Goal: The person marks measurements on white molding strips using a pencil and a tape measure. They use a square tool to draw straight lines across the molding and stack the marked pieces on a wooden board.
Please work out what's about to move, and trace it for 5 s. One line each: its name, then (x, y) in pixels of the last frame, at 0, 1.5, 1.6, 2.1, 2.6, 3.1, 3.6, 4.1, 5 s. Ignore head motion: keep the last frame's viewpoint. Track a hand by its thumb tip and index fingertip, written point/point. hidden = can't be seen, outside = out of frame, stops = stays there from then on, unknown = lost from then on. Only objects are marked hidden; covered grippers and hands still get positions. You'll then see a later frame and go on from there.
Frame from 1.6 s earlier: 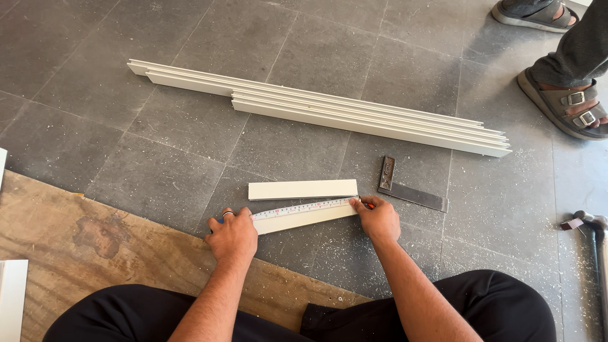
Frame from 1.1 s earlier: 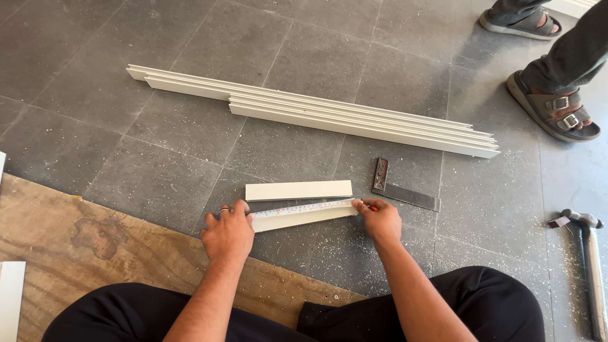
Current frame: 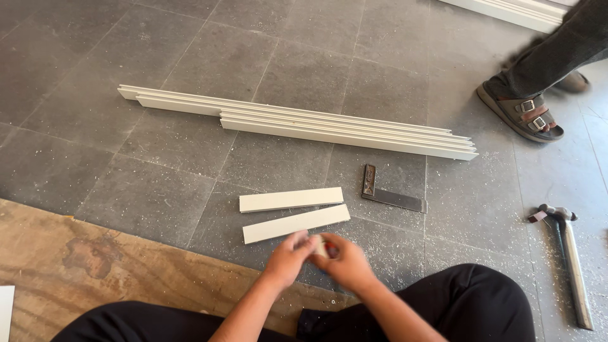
white and red tape measure: (320, 247) (392, 242) stops
short white molding strip: (296, 224) (294, 209) stops
orange pencil: (330, 248) (355, 204) stops
left hand: (309, 239)/(301, 227) (290, 225)/(284, 184) (289, 225)/(284, 184) (288, 225)/(284, 185) (288, 226)/(284, 185) (287, 227)/(284, 186) (250, 218)/(232, 206) (243, 223)/(235, 216) (242, 223)/(236, 217)
right hand: (313, 258)/(323, 237) (344, 204)/(344, 197) stops

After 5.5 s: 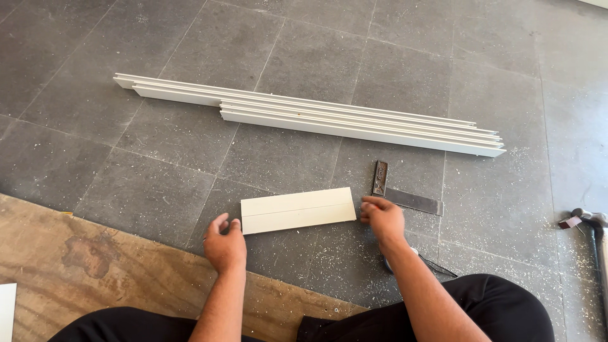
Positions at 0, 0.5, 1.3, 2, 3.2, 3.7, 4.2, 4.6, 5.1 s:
dark metal try square: (397, 197) (398, 192) (341, 200) (297, 219) (294, 219) (293, 217) (293, 214) stops
orange pencil: hidden hidden hidden (318, 235) (312, 201) stops
left hand: (235, 221)/(225, 215) (234, 205)/(223, 191) (302, 254)/(305, 212) (280, 253)/(278, 238) (275, 253)/(276, 233) (270, 245)/(286, 228) (299, 248)/(296, 211) stops
right hand: (368, 205)/(365, 198) (377, 194)/(402, 175) (341, 241)/(320, 223) (308, 255)/(309, 215) (318, 227)/(306, 185) stops

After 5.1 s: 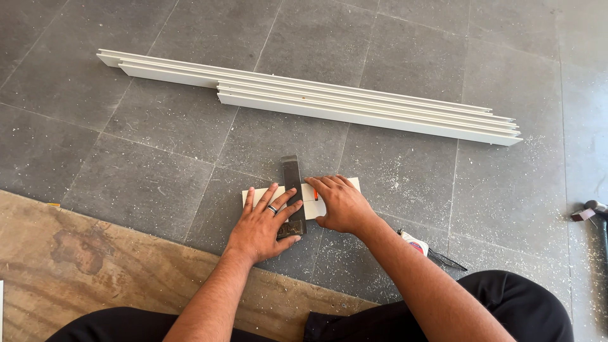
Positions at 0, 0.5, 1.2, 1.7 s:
right hand: (320, 222)/(310, 177) (321, 221)/(310, 177) (315, 209)/(312, 172) (317, 207)/(316, 199)

